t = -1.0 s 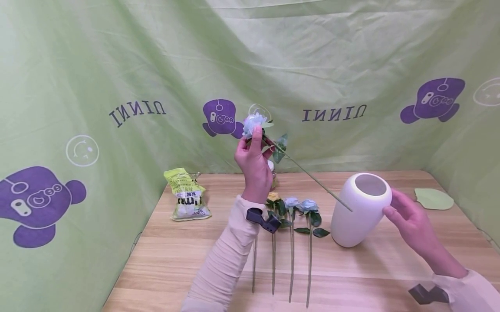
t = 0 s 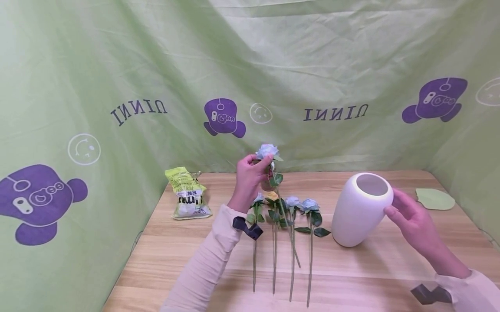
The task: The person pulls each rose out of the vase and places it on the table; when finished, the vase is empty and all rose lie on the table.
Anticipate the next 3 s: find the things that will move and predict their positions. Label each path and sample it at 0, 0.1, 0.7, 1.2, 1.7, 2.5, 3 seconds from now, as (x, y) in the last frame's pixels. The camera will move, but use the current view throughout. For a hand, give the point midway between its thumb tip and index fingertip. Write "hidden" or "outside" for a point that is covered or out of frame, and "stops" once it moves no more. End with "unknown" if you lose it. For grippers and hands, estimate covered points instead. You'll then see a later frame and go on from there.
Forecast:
light blue artificial rose: (276, 183) (273, 186) (245, 206) (238, 215) (241, 224) stops
left hand: (269, 158) (267, 161) (243, 182) (239, 192) (242, 204) (240, 199) (235, 188)

